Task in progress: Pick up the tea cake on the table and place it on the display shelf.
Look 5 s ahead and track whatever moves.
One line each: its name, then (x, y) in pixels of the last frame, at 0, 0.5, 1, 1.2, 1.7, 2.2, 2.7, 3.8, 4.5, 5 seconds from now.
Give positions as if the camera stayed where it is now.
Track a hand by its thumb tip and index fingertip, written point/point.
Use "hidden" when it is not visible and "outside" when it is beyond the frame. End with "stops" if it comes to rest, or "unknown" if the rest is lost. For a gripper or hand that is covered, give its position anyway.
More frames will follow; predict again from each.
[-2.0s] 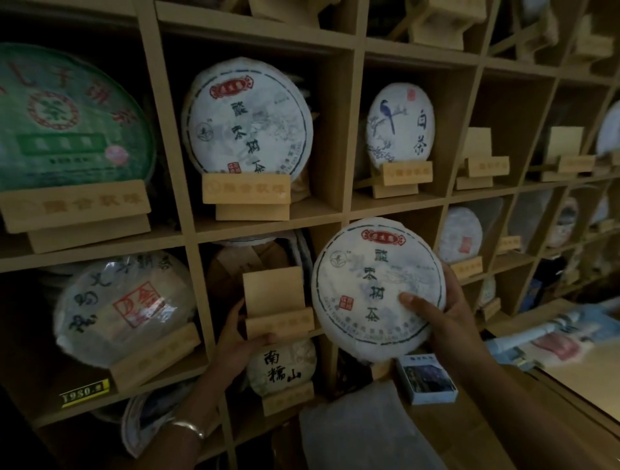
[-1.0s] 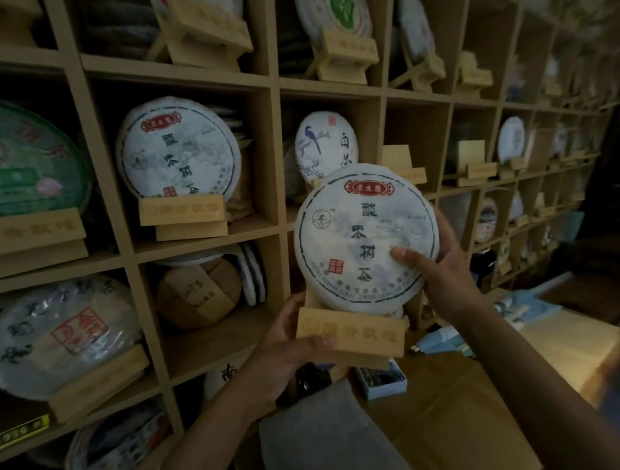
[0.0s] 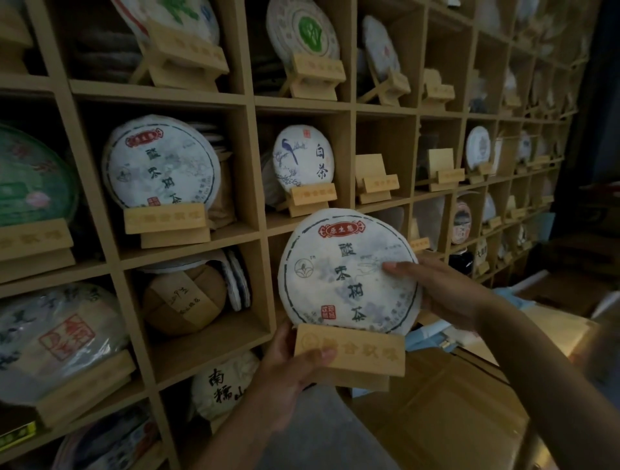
white paper-wrapped tea cake with red label: (350, 277) (352, 278) (350, 285) (348, 286) (325, 271) (322, 279) (293, 305) (303, 293) (303, 285) (285, 284)
wooden display stand: (349, 351) (348, 356) (349, 366) (349, 367) (331, 346) (324, 366) (293, 395) (307, 384) (310, 377) (293, 376)
left hand: (342, 360)/(324, 317) (341, 375)/(321, 315) (345, 374)/(320, 322) (338, 376)/(318, 324) (323, 352)/(303, 311) (323, 401)/(301, 327) outside/(276, 352) (304, 445)/(283, 337) (307, 440)/(279, 333) (289, 441)/(266, 332)
right hand: (386, 264)/(368, 262) (402, 228)/(390, 195) (362, 247)/(348, 218) (374, 229)/(363, 214) (379, 289)/(384, 265) (411, 229)/(381, 237) (340, 260)/(302, 257) (347, 266)/(319, 236) (336, 286)/(342, 247) (311, 310)/(327, 267)

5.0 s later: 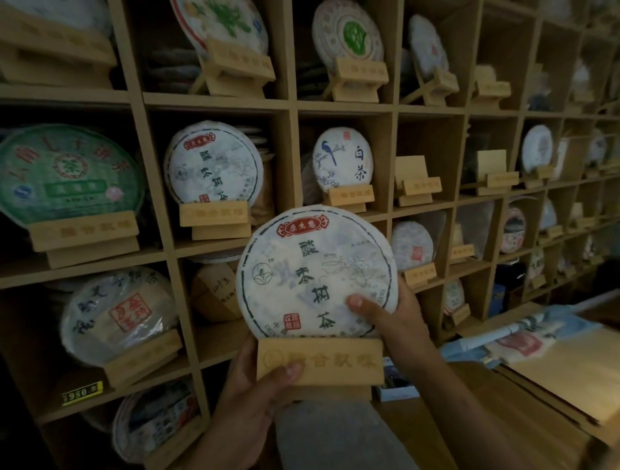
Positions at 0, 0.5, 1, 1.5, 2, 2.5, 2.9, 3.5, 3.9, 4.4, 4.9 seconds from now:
white paper-wrapped tea cake with red label: (317, 279) (311, 282) (313, 287) (258, 280) (237, 286) (239, 287) (239, 289) (239, 287) (239, 287) (239, 287) hidden
wooden display stand: (320, 364) (314, 369) (316, 373) (266, 354) (243, 348) (242, 333) (242, 330) (244, 326) (244, 327) (244, 327) hidden
left hand: (312, 420)/(297, 323) (304, 421)/(290, 327) (309, 430)/(291, 332) (258, 383)/(241, 322) (232, 354)/(217, 319) (234, 329)/(223, 316) (236, 328)/(222, 317) (234, 323)/(223, 320) (225, 349)/(225, 351) (298, 354)/(300, 353) outside
right hand: (340, 306)/(358, 265) (337, 298)/(350, 264) (338, 283)/(356, 252) (296, 322)/(302, 288) (265, 334)/(272, 297) (258, 323)/(267, 295) (252, 319)/(263, 291) (253, 313)/(267, 295) (273, 312)/(287, 300) (329, 358)/(334, 337) outside

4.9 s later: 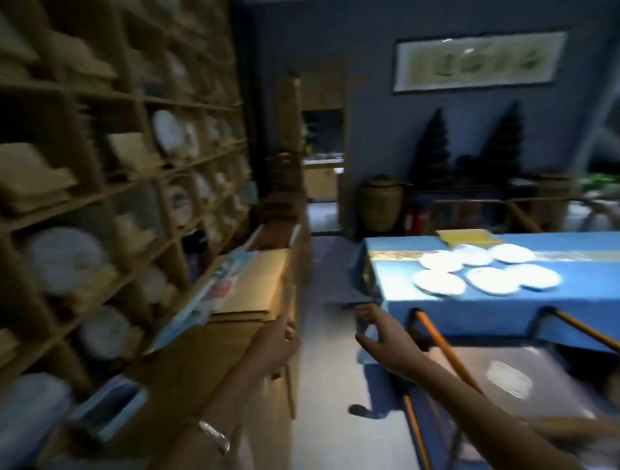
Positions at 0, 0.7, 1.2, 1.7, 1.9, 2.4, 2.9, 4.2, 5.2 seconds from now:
white paper-wrapped tea cake with red label: (534, 276) (534, 276) (534, 276) (534, 276) (534, 276) (534, 276) (534, 276) (520, 233) (572, 183)
left hand: (297, 341)/(297, 333) outside outside outside outside outside/(607, 257) (542, 268)/(526, 270) (520, 225)/(504, 227) (583, 185)/(565, 182)
right hand: (356, 335)/(358, 311) outside outside outside outside outside (564, 255)/(555, 253) (528, 231)/(522, 228) (578, 183)/(560, 178)

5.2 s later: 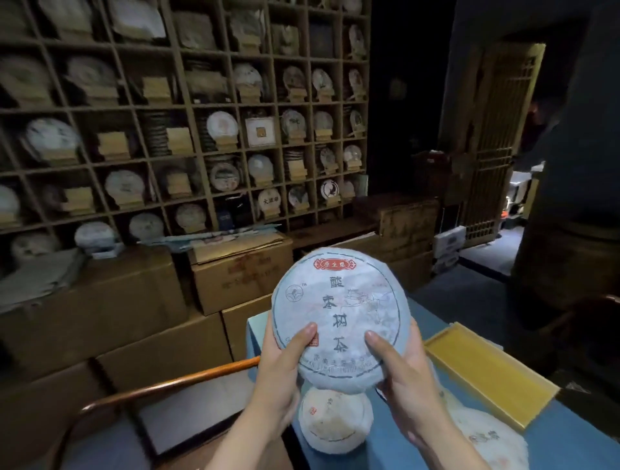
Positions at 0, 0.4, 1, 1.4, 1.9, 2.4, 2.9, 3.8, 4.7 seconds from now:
white paper-wrapped tea cake with red label: (340, 319) (153, 369) hidden hidden outside outside outside (77, 192) (97, 185)
left hand: (318, 330)/(305, 299) (73, 418)/(93, 371) unknown
right hand: (361, 335)/(381, 304) (161, 397)/(205, 335) unknown

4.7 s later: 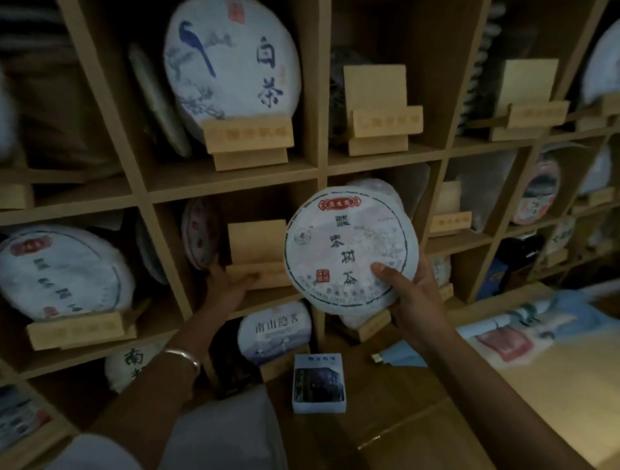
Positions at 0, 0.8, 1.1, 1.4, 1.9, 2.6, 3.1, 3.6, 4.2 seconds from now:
white paper-wrapped tea cake with red label: (351, 250) (384, 223) (386, 211) (398, 236) (398, 293) (420, 322) (423, 329) (453, 343) (421, 329)
wooden display stand: (260, 260) (265, 266) (320, 319) (364, 367) (387, 405) (421, 445) (422, 454) outside (423, 466)
left hand: (263, 272)/(222, 254) (269, 287)/(245, 264) (327, 340)/(292, 294) (374, 397)/(328, 333) (411, 434)/(343, 345) outside/(369, 372) outside/(366, 381) outside/(380, 390) outside/(366, 387)
right hand: (375, 266)/(391, 232) (414, 244)/(425, 208) (420, 245)/(435, 200) (444, 277)/(453, 217) (450, 328)/(476, 258) (491, 287)/(478, 216) (490, 306)/(486, 255) (474, 263)/(429, 198) (445, 266)/(424, 207)

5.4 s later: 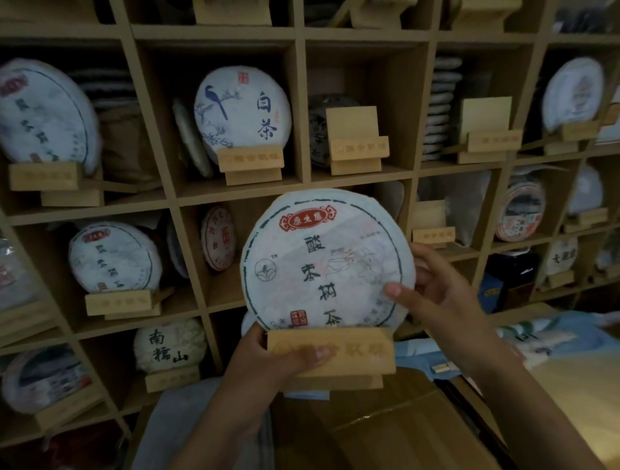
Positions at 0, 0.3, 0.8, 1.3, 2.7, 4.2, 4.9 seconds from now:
white paper-wrapped tea cake with red label: (327, 267) (331, 273) (343, 260) (336, 266) (322, 260) (297, 247) (258, 242)
wooden display stand: (330, 354) (333, 359) (345, 346) (336, 353) (328, 343) (307, 323) (264, 297)
left hand: (330, 366)/(305, 317) (342, 367)/(307, 321) (351, 358)/(317, 307) (337, 363)/(308, 309) (338, 349)/(295, 308) (313, 325)/(276, 295) (264, 301)/(245, 277)
right hand: (389, 287)/(387, 245) (375, 299)/(373, 263) (372, 180)/(342, 189) (382, 218)/(328, 204) (357, 224)/(346, 196) (345, 241)/(345, 218) (284, 289)/(286, 257)

